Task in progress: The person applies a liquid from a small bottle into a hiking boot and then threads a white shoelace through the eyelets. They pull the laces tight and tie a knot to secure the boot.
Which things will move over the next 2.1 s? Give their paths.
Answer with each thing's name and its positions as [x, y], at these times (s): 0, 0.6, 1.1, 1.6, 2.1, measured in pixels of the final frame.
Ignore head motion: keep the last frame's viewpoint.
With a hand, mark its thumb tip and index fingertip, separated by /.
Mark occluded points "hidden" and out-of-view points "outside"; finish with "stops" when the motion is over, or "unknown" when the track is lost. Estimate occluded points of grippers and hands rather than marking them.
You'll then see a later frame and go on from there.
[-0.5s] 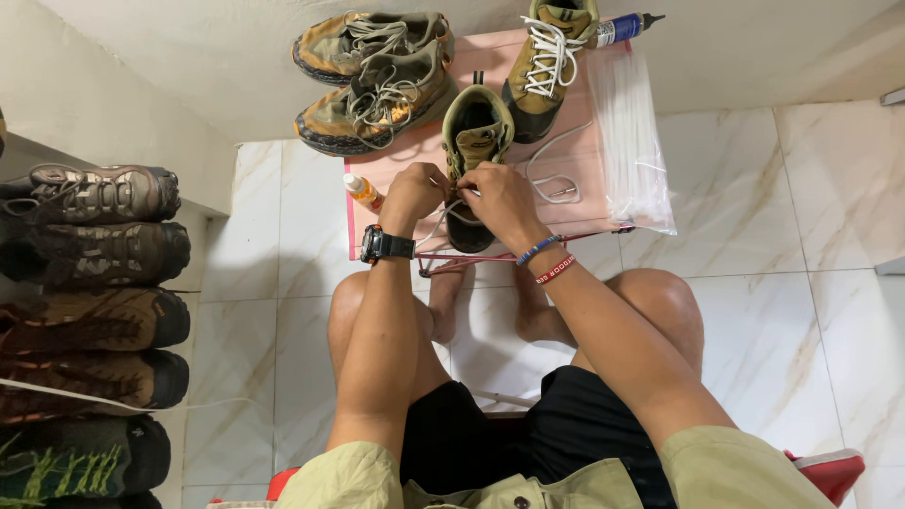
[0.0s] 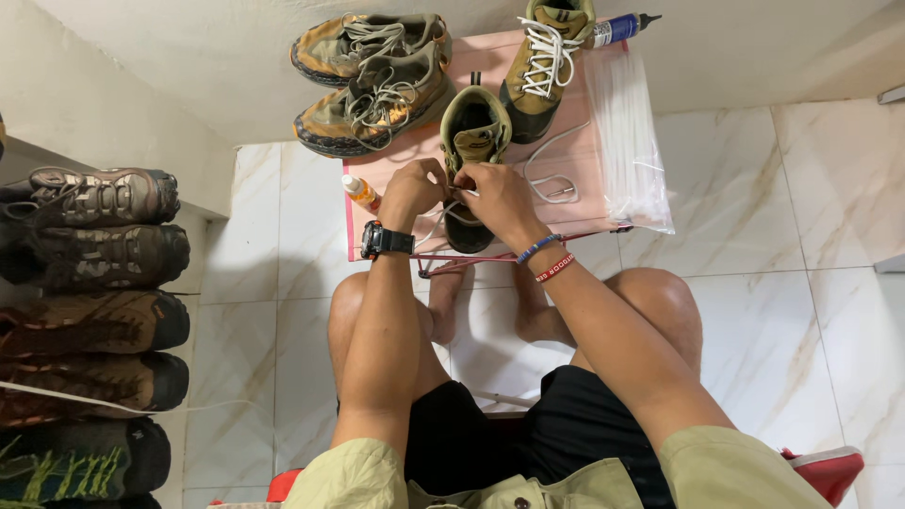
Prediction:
white shoelace: [458, 208] [455, 205] [457, 202] [458, 200] [466, 183]
left hand: [443, 193]/[447, 187] [432, 148]/[454, 137] [433, 186]/[437, 182] [453, 177]/[445, 189] [437, 153]/[449, 149]
right hand: [457, 190]/[460, 186] [454, 174]/[451, 178] [468, 164]/[461, 167] [470, 168]/[463, 170] [464, 151]/[466, 165]

